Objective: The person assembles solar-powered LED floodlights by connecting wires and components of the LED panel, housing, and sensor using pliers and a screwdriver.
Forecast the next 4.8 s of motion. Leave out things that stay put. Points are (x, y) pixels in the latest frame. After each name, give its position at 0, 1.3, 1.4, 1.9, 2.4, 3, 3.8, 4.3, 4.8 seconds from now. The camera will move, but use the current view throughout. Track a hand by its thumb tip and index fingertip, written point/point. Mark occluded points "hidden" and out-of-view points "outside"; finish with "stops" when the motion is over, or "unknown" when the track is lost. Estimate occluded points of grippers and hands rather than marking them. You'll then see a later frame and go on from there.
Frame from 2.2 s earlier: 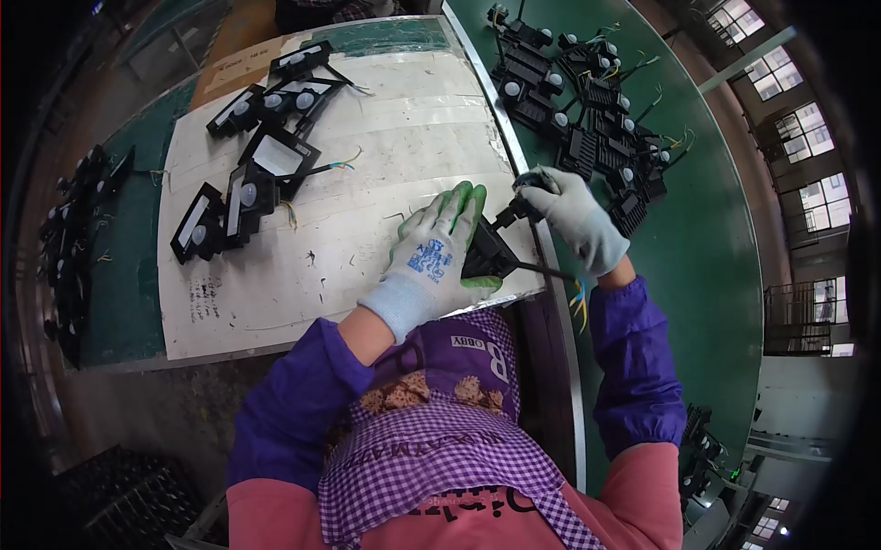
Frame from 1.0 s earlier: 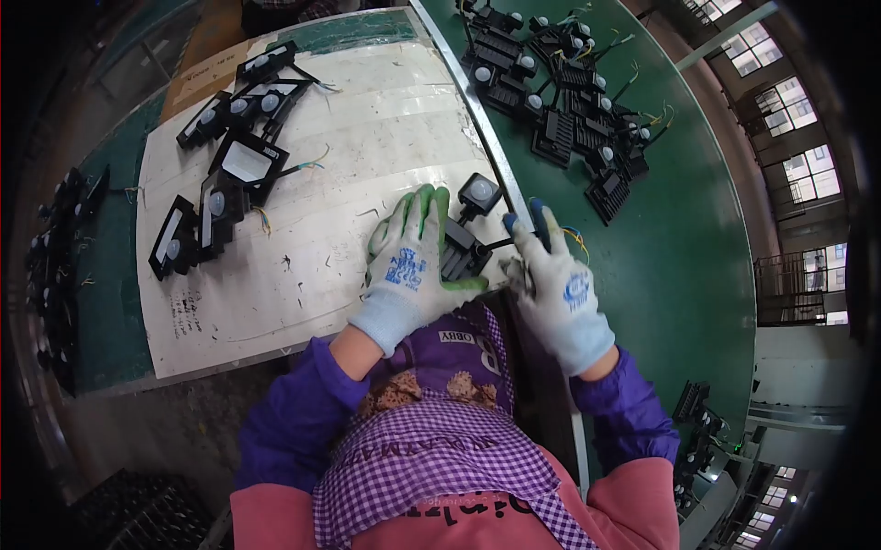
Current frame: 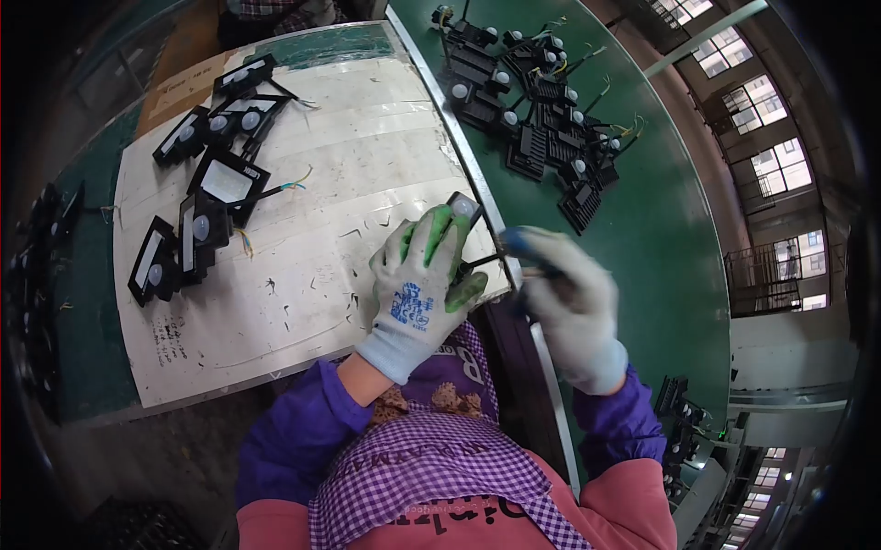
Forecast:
black sensor floodlight: (458, 254) (440, 246) (415, 242) (404, 251) (407, 252) (412, 257) (431, 256) (573, 236) (573, 236)
black sensor floodlight: (200, 235) (200, 235) (200, 235) (200, 235) (200, 235) (200, 235) (200, 235) (200, 235) (228, 263)
small metal scraper blade: hidden (535, 213) (536, 212) (543, 211) (550, 210) (550, 203) (581, 202) hidden hidden
left hand: (478, 283)/(463, 220) (472, 270)/(471, 246) (478, 273)/(470, 249) (515, 249)/(512, 208) (506, 273)/(500, 234) (509, 262)/(509, 216) (502, 266)/(502, 210) (238, 261)/(257, 235) (195, 270)/(220, 243)
right hand: (523, 274)/(516, 241) (509, 225)/(496, 217) (505, 227)/(494, 217) (503, 218)/(492, 220) (521, 223)/(523, 242) (529, 215)/(517, 237) (560, 213)/(560, 228) (605, 119)/(601, 107) (238, 315)/(224, 247)

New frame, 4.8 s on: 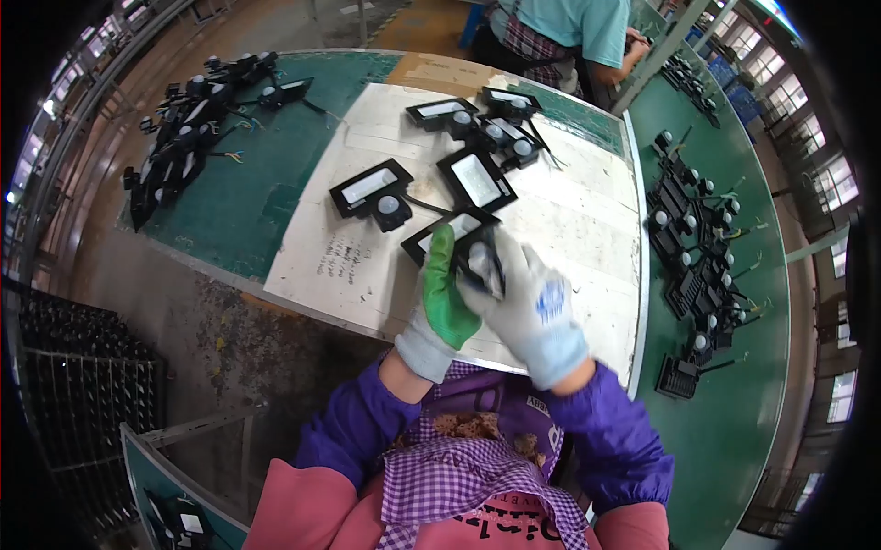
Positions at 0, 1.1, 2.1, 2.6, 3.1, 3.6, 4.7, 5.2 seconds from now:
black sensor floodlight: (454, 242) (588, 358) (593, 378) (590, 384) (599, 389) (601, 382) (544, 450) (540, 456)
small metal scraper blade: hidden (657, 347) (663, 373) (663, 392) (656, 401) (645, 388) (587, 429) (556, 429)
left hand: (443, 230)/(477, 226) (606, 389)/(610, 355) (612, 409)/(618, 367) (603, 419)/(617, 383) (615, 415)/(615, 398) (621, 410)/(619, 388) (556, 465)/(553, 452) (548, 468)/(542, 458)
right hand: (466, 288)/(493, 234) (666, 353)/(654, 363) (672, 384)/(659, 385) (670, 401)/(669, 394) (666, 411)/(667, 401) (652, 399)/(655, 392) (600, 434)/(595, 412) (564, 429)/(573, 412)

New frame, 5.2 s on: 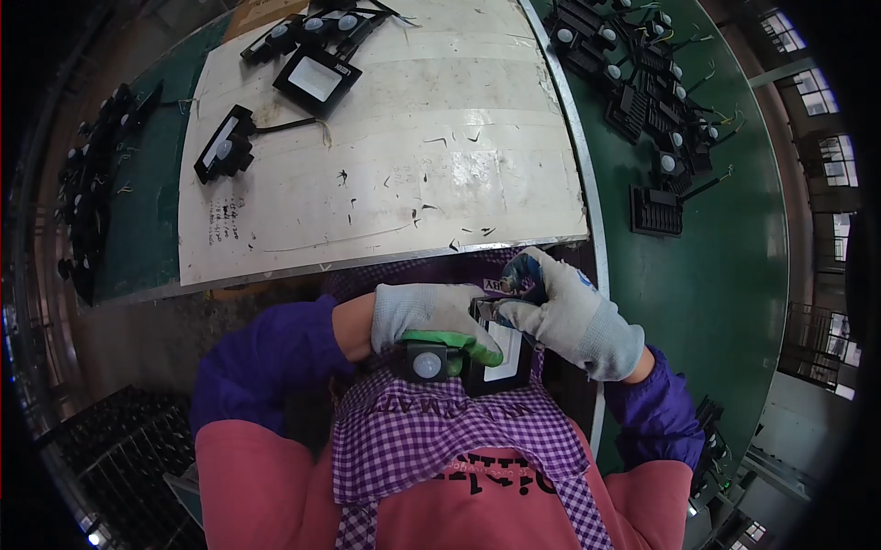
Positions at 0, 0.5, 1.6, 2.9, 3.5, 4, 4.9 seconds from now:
black sensor floodlight: (496, 348) (505, 320) (515, 328) (506, 306) (492, 226) (533, 199) (531, 198)
small metal scraper blade: (491, 312) (570, 252) (582, 241) (588, 273) (460, 307) (595, 129) (553, 243)
left hand: (497, 364)/(494, 351) (508, 346)/(512, 317) (517, 346)/(517, 322) (502, 336)/(490, 290) (468, 246)/(485, 202) (530, 237)/(521, 139) (540, 236)/(523, 132)
right hand: (500, 309)/(508, 284) (552, 281)/(539, 266) (561, 259)/(545, 263) (547, 291)/(545, 273) (453, 327)/(462, 241) (579, 138)/(558, 142) (575, 247)/(576, 224)

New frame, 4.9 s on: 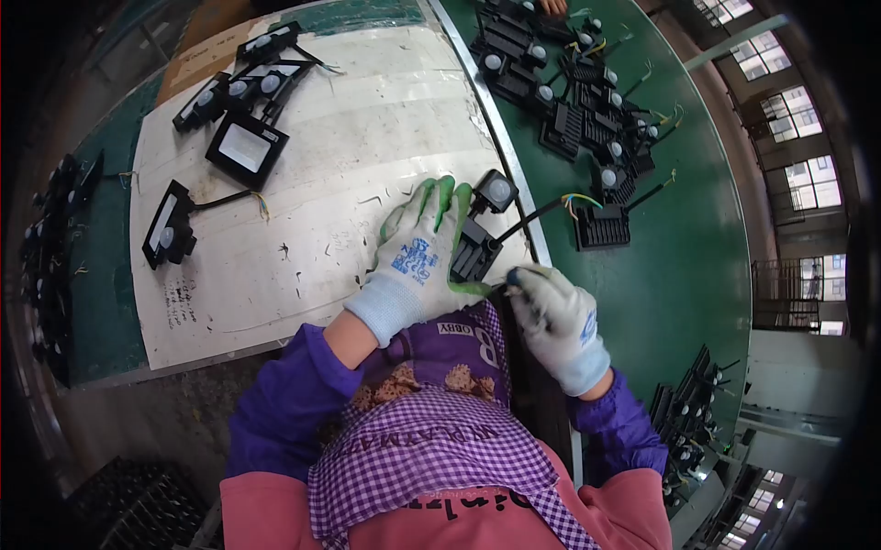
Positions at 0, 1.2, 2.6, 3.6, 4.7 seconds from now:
black sensor floodlight: (471, 247) (477, 247) (464, 222) (442, 227) (444, 233)
small metal scraper blade: (498, 291) hidden (592, 195) (600, 199) (598, 190)
left hand: (485, 283)/(456, 181) (486, 286)/(448, 192) (501, 251)/(490, 235) (530, 229)/(536, 209) (538, 245)/(542, 203)
right hand: (521, 291)/(518, 270) (609, 265)/(610, 237) (555, 203)/(543, 212) (569, 200)/(549, 206) (568, 193)/(549, 211)

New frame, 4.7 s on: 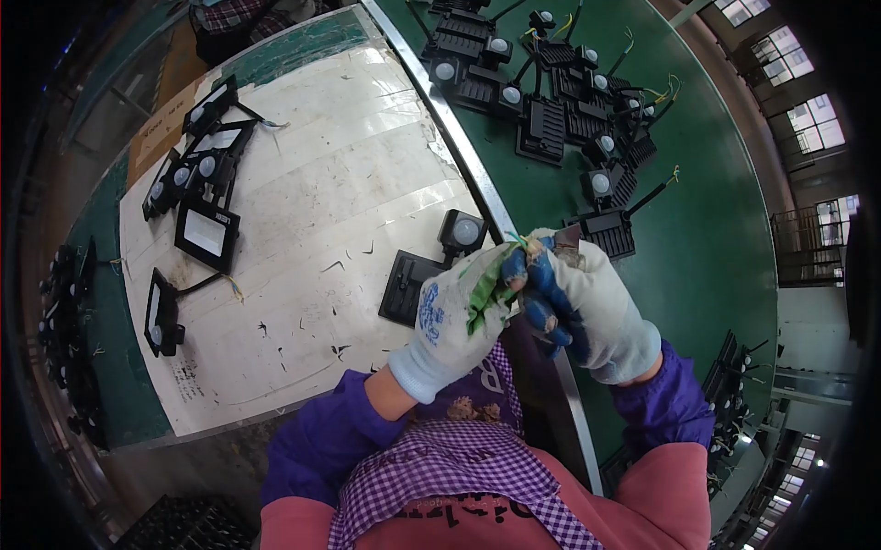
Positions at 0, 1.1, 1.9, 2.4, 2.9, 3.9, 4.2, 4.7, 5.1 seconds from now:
black sensor floodlight: (416, 285) (566, 135) (580, 117) stops
black sensor floodlight: (207, 232) (207, 232) (301, 250) (352, 250) (385, 299) (388, 319) (390, 310) (394, 327) (394, 330)
small metal scraper blade: (567, 239) hidden (324, 193) (438, 200) (482, 257) (439, 326) (423, 301) (427, 307) (472, 287)
left hand: (506, 305)/(507, 253) (364, 306)/(341, 274) (279, 279)/(235, 248) (333, 365)/(322, 302) (350, 338)/(320, 282) (383, 355)/(378, 317) (385, 341)/(368, 293) (398, 356)/(361, 295) (396, 367)/(361, 302)
right hand: (527, 253)/(508, 275) (654, 52)/(638, 55) (308, 212)/(311, 218) (396, 213)/(390, 216) (438, 269)/(432, 262) (461, 325)/(456, 336) (443, 302)/(439, 320) (439, 305)/(441, 301) (477, 295)/(480, 289)

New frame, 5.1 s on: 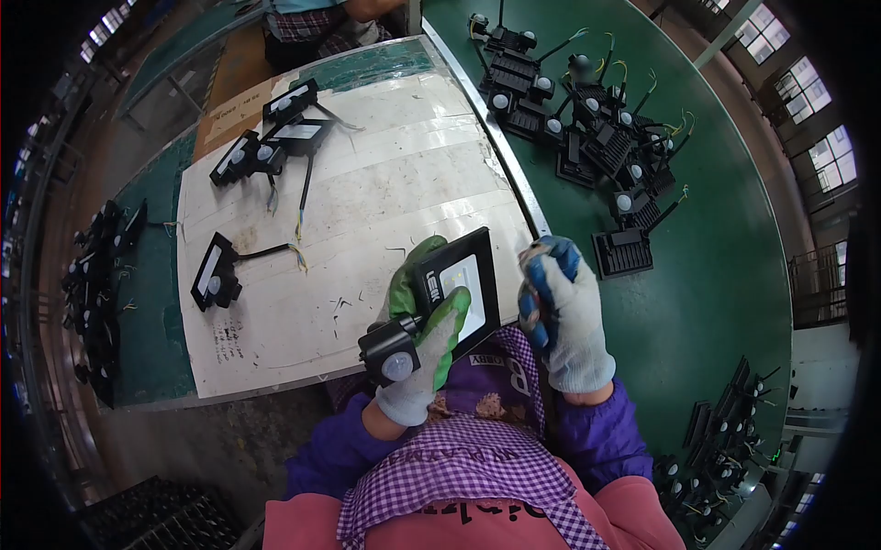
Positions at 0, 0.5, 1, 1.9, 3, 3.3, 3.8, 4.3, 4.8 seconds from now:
black sensor floodlight: (456, 293) (468, 291) (460, 305) (449, 302) (443, 302) (444, 303) (451, 308) (448, 300) (441, 273)
small metal scraper blade: (526, 254) (498, 262) (508, 273) (462, 266) (509, 241) (516, 240) (495, 242) (505, 226) (517, 208)
left hand: (459, 316)/(434, 262) (470, 310)/(445, 258) (452, 307)/(453, 276) (439, 309)/(460, 295) (434, 326)/(444, 294) (427, 319)/(449, 295) (442, 330)/(457, 302) (443, 320)/(455, 288) (412, 292)/(397, 223)
right hand: (531, 258)/(531, 259) (514, 266)/(510, 270) (511, 275)/(527, 275) (469, 266)/(486, 265) (498, 261)/(490, 265) (495, 260)/(489, 263) (474, 266)/(468, 254) (441, 233)/(449, 215) (486, 227)/(458, 216)

